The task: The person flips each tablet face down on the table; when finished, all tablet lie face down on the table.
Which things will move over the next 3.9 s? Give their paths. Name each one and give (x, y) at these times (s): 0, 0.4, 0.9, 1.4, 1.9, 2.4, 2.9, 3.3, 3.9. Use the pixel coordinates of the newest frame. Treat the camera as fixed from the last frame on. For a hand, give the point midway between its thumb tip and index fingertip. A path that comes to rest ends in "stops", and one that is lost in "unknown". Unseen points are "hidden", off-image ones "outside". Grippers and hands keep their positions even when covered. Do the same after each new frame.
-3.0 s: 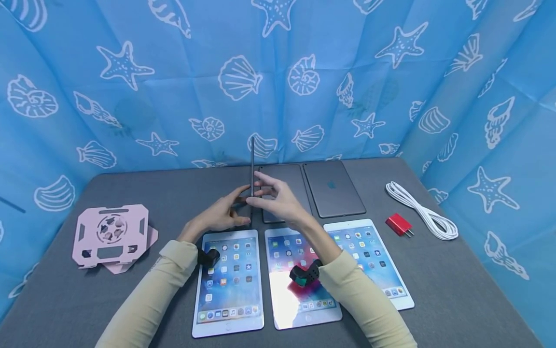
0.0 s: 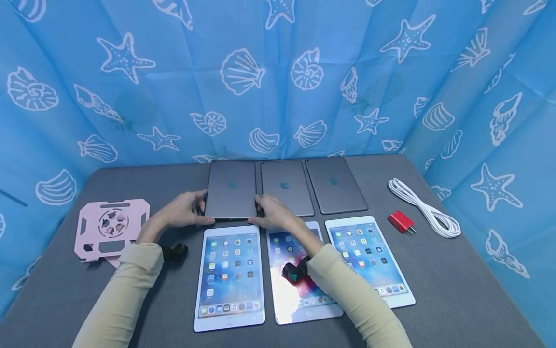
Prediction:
left hand: (215, 204) (215, 206) (215, 206) (216, 207) (217, 205) (240, 206) (277, 212) (312, 220) (338, 229)
right hand: (257, 210) (257, 215) (257, 216) (256, 212) (261, 211) (299, 215) (355, 225) (383, 239) (384, 244)

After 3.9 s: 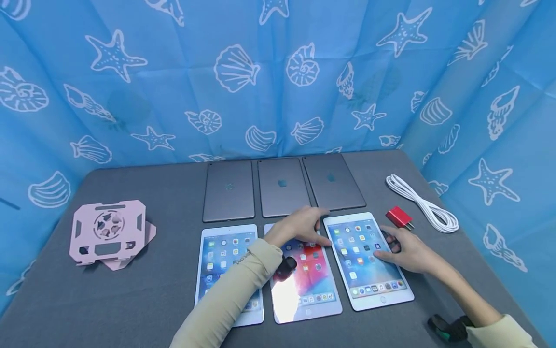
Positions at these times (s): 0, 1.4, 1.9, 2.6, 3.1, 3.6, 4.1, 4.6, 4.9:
white and gold tablet with blue wallpaper: (367, 258) (373, 253) (374, 251) (381, 251) (377, 252) (371, 252) (358, 252) (352, 255) (355, 256)
left hand: (336, 226) (341, 232) (342, 236) (359, 228) (366, 206) (365, 208) (351, 211) (336, 221) (335, 224)
right hand: (382, 241) (387, 230) (389, 225) (391, 221) (383, 220) (377, 226) (362, 239) (360, 244) (367, 243)

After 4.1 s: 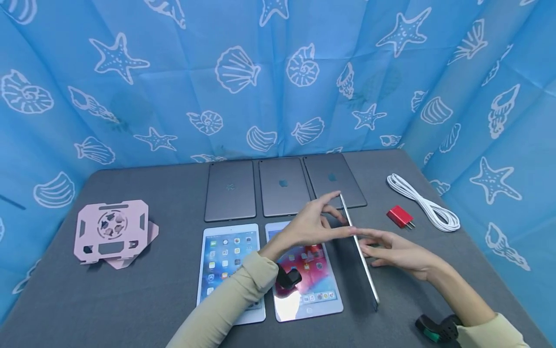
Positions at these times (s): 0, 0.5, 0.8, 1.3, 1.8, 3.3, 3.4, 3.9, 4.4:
left hand: (352, 210) (336, 220) (336, 223) (339, 226) (339, 227) (340, 228) (340, 228) (337, 233) (299, 231)
right hand: (363, 238) (361, 244) (368, 242) (377, 238) (379, 238) (379, 239) (379, 238) (367, 233) (345, 225)

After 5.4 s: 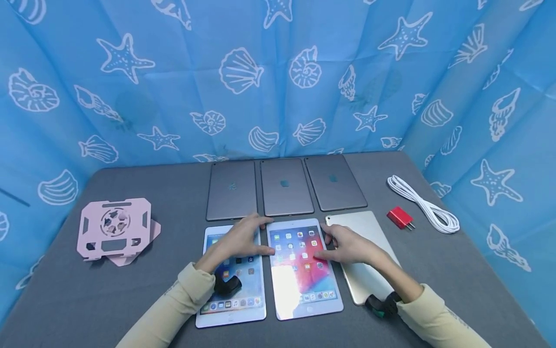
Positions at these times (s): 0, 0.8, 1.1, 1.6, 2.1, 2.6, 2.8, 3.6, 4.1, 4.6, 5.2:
white and gold tablet with red wallpaper: (303, 267) (303, 267) (304, 265) (306, 263) (306, 263) (307, 261) (307, 261) (321, 258) (330, 258) (325, 258) (316, 256)
left hand: (280, 236) (281, 235) (281, 235) (283, 235) (283, 234) (284, 233) (286, 233) (306, 233) (321, 233) (318, 222) (317, 207)
right hand: (323, 240) (321, 242) (322, 237) (326, 233) (327, 233) (329, 229) (330, 228) (337, 219) (338, 218) (326, 219) (316, 222)

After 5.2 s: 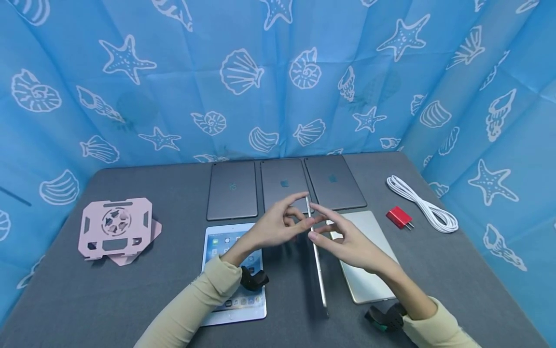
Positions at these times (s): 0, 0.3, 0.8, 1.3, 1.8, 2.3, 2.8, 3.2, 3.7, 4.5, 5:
white and gold tablet with red wallpaper: (316, 255) (312, 256) (306, 258) (300, 262) (298, 266) (301, 263) stops
left hand: (317, 206) (313, 207) (300, 212) (284, 219) (276, 230) (278, 230) (281, 231) (281, 231) (281, 232) (259, 242) (226, 238)
right hand: (316, 221) (316, 230) (318, 237) (316, 239) (316, 239) (318, 235) (318, 235) (318, 234) (315, 237) (294, 233) (270, 237)

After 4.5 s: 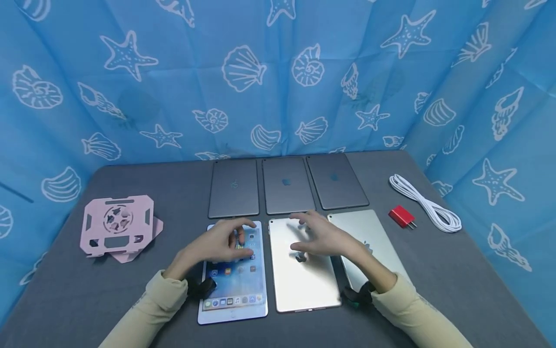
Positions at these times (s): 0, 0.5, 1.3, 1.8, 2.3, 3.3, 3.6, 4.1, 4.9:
white tablet with blue wallpaper: (234, 270) (234, 270) (233, 270) (232, 270) (232, 267) (232, 265) (235, 264) (243, 262) (259, 260)
left hand: (260, 240) (228, 236) (220, 241) (219, 240) (218, 240) (223, 239) (229, 239) (239, 238) (259, 236)
right hand: (296, 232) (272, 236) (264, 244) (263, 236) (262, 230) (261, 223) (261, 219) (265, 216) (272, 211)

